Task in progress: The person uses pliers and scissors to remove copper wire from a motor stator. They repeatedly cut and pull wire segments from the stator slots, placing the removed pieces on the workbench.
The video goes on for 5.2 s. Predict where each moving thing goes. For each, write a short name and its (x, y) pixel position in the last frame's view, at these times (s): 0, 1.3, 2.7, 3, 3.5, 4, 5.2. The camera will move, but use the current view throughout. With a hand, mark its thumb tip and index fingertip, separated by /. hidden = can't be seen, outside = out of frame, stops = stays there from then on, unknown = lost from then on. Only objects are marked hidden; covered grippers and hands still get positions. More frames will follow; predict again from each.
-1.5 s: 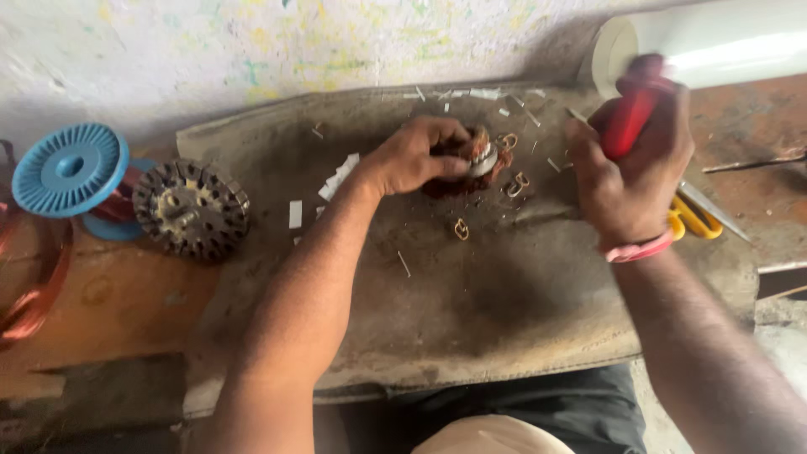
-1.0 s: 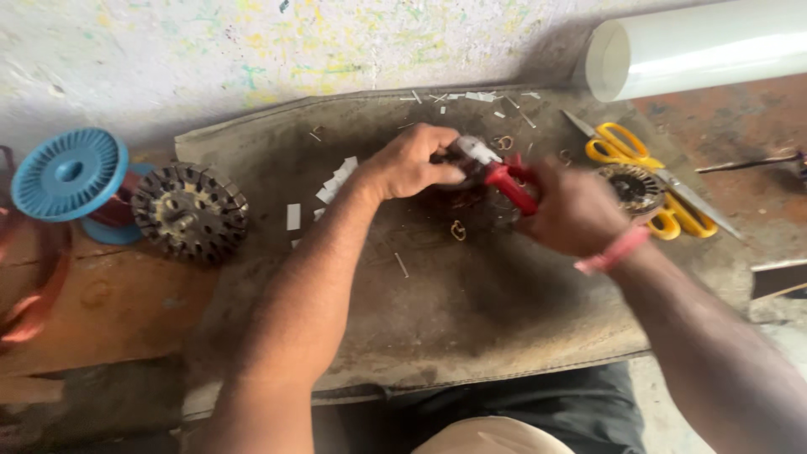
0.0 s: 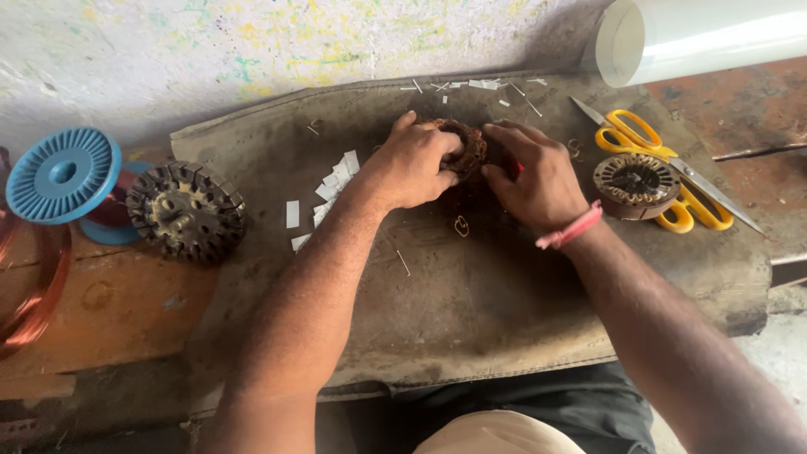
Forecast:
small motor stator with copper windings: (460, 151) (454, 153) (457, 164) (462, 167) (472, 165) (457, 165) (455, 161)
left hand: (454, 179)/(456, 157) (452, 175)/(457, 151) (454, 152)/(448, 145) (450, 151)/(445, 157) (460, 153)/(451, 162) (443, 160)/(455, 160) (464, 154)/(453, 162)
right hand: (487, 172)/(489, 125) (471, 158)/(466, 138) (487, 172)/(481, 153) (486, 179)/(482, 156) (468, 195)/(484, 151) (470, 194)/(488, 156) (486, 177)/(488, 169)

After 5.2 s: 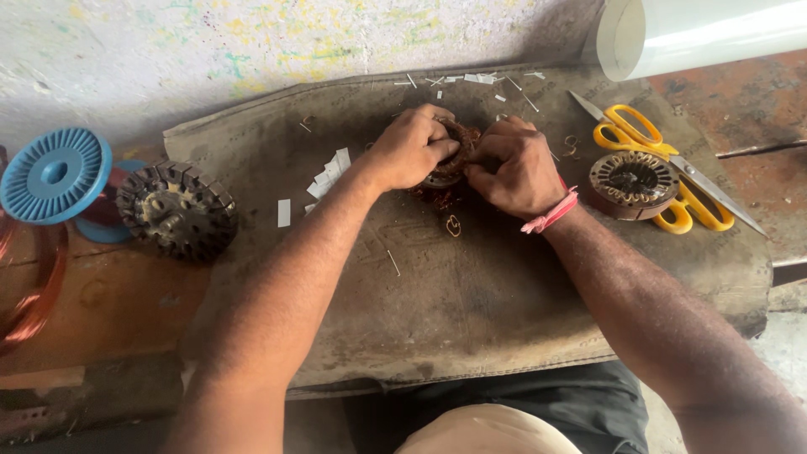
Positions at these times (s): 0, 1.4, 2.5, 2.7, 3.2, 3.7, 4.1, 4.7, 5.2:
red-handled cutting pliers: hidden hidden hidden hidden (521, 196) (519, 158) (537, 133) (519, 148) (520, 141)
left hand: (456, 148)/(446, 157) (462, 180)/(447, 131) (458, 180)/(450, 145) (463, 166)/(451, 145) (469, 135)/(468, 133) (459, 121)/(455, 122) (458, 119)/(454, 112) (461, 119)/(452, 119) (460, 121)/(451, 119)
right hand: (477, 172)/(478, 164) (485, 148)/(472, 130) (479, 127)/(497, 129) (480, 128)/(496, 129) (483, 124)/(496, 120) (504, 193)/(533, 157) (531, 173)/(543, 160) (524, 202)/(540, 153) (540, 165)/(545, 137)

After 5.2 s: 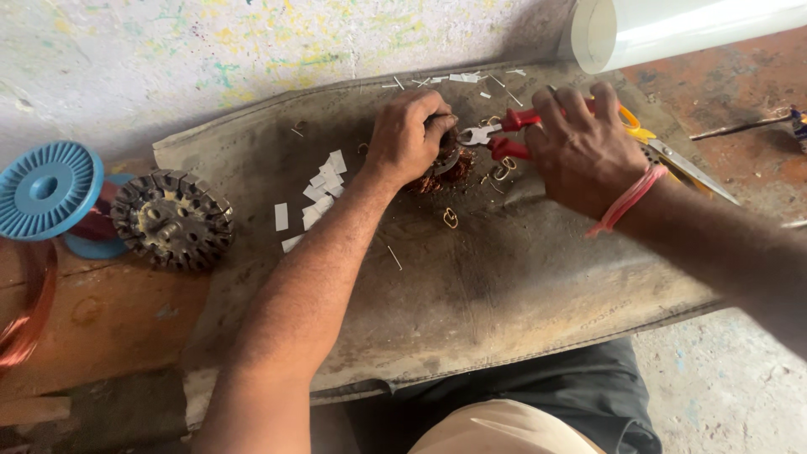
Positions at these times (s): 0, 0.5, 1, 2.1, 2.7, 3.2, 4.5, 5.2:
red-handled cutting pliers: (512, 134) (507, 126) (504, 133) (528, 160) stops
small motor stator with copper windings: (443, 154) (441, 155) (439, 154) (434, 151) (443, 137) (438, 142) (433, 149) (434, 149)
left hand: (451, 119)/(442, 118) (450, 117)/(442, 122) (443, 111)/(437, 117) (456, 136)/(451, 132) (457, 171)/(451, 97) (459, 170)/(435, 66) (441, 143)/(431, 146) (440, 140)/(431, 148)
right hand: (531, 157)/(533, 130) (534, 154)/(529, 124) (522, 151)/(522, 121) (453, 146)/(453, 124) (457, 143)/(472, 143) (437, 116)/(441, 107) (475, 159)/(462, 129) (469, 161)/(462, 130)

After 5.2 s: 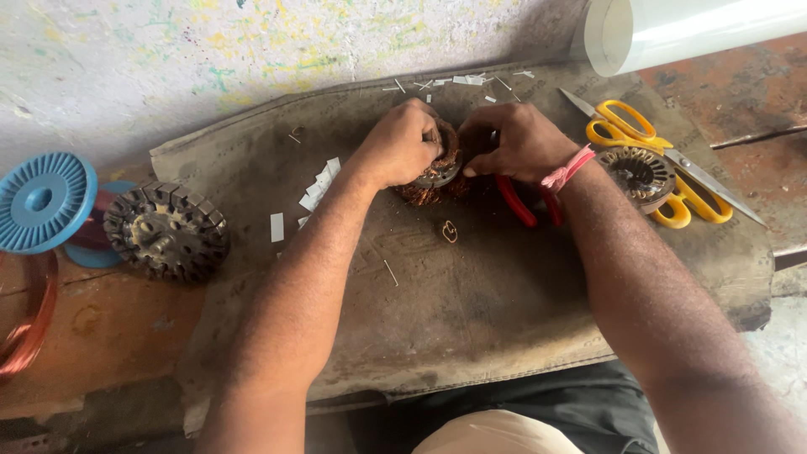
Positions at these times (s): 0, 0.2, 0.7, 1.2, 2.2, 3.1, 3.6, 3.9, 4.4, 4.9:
small motor stator with copper windings: (434, 158) (434, 157) (438, 157) (436, 153) (443, 126) (469, 122) stops
left hand: (440, 149)/(430, 157) (440, 148)/(433, 142) (440, 147)/(432, 122) (428, 144)/(432, 133) (431, 110)/(438, 112) (459, 128)/(462, 105) (454, 132)/(464, 117) (448, 139)/(454, 125) (446, 145)/(462, 123) (450, 139)/(462, 121)
right hand: (469, 172)/(461, 139) (468, 167)/(472, 150) (468, 157)/(467, 148) (452, 172)/(458, 169) (473, 180)/(492, 58) (452, 175)/(504, 50) (452, 178)/(497, 54) (450, 183)/(487, 61) (454, 178)/(488, 62) (448, 178)/(480, 63)

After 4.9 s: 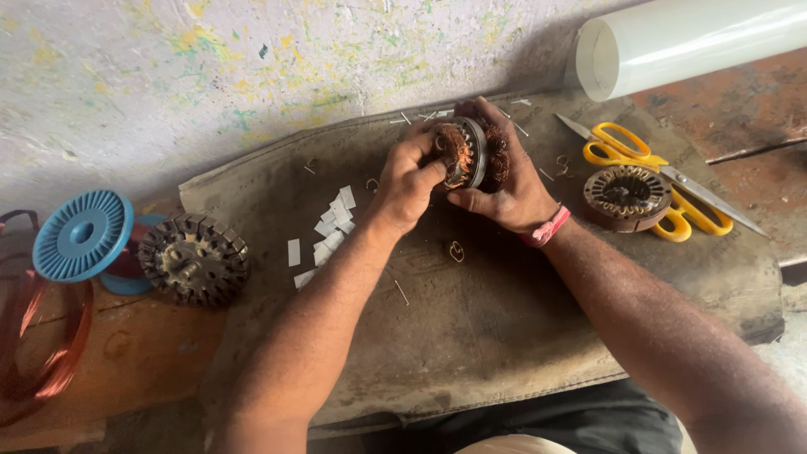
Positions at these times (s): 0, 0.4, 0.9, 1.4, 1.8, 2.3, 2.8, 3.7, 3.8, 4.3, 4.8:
small motor stator with copper windings: (467, 153) (467, 153) (462, 158) (460, 153) (448, 162) (454, 169) (459, 169) (458, 164) (457, 164) (448, 153) (469, 162)
left hand: (452, 167)/(463, 150) (449, 171)/(459, 156) (439, 167)/(447, 158) (445, 158)/(450, 156) (441, 160)/(444, 155) (446, 166)/(449, 162) (454, 181)/(458, 158) (472, 204)/(454, 113) (471, 204)/(453, 115) (479, 182)/(438, 105) (459, 147)/(457, 127)
right hand: (451, 203)/(476, 99) (454, 200)/(478, 99) (454, 203)/(469, 111) (450, 205)/(466, 110) (487, 164)/(493, 121) (480, 163)/(478, 144) (485, 164)/(488, 144) (638, 80)/(644, 82) (587, 77)/(584, 80) (474, 205)/(480, 99) (462, 210)/(468, 121)

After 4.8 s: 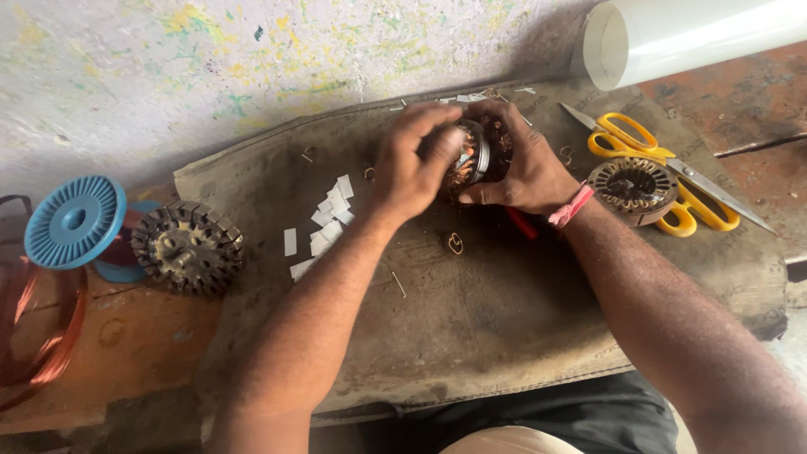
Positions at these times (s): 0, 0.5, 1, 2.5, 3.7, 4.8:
red-handled cutting pliers: (520, 218) (520, 218) (520, 218) (523, 166) (511, 160) (512, 155)
small motor stator with copper windings: (472, 151) (471, 152) (468, 148) (451, 165) stops
left hand: (462, 135)/(460, 114) (457, 134)/(450, 137) (480, 183)/(455, 100) (484, 181)/(456, 132) stops
right hand: (463, 201)/(472, 108) (461, 203)/(470, 111) (465, 201)/(480, 108) (558, 195)/(565, 168) (542, 187)/(556, 154) (540, 162)/(538, 127)

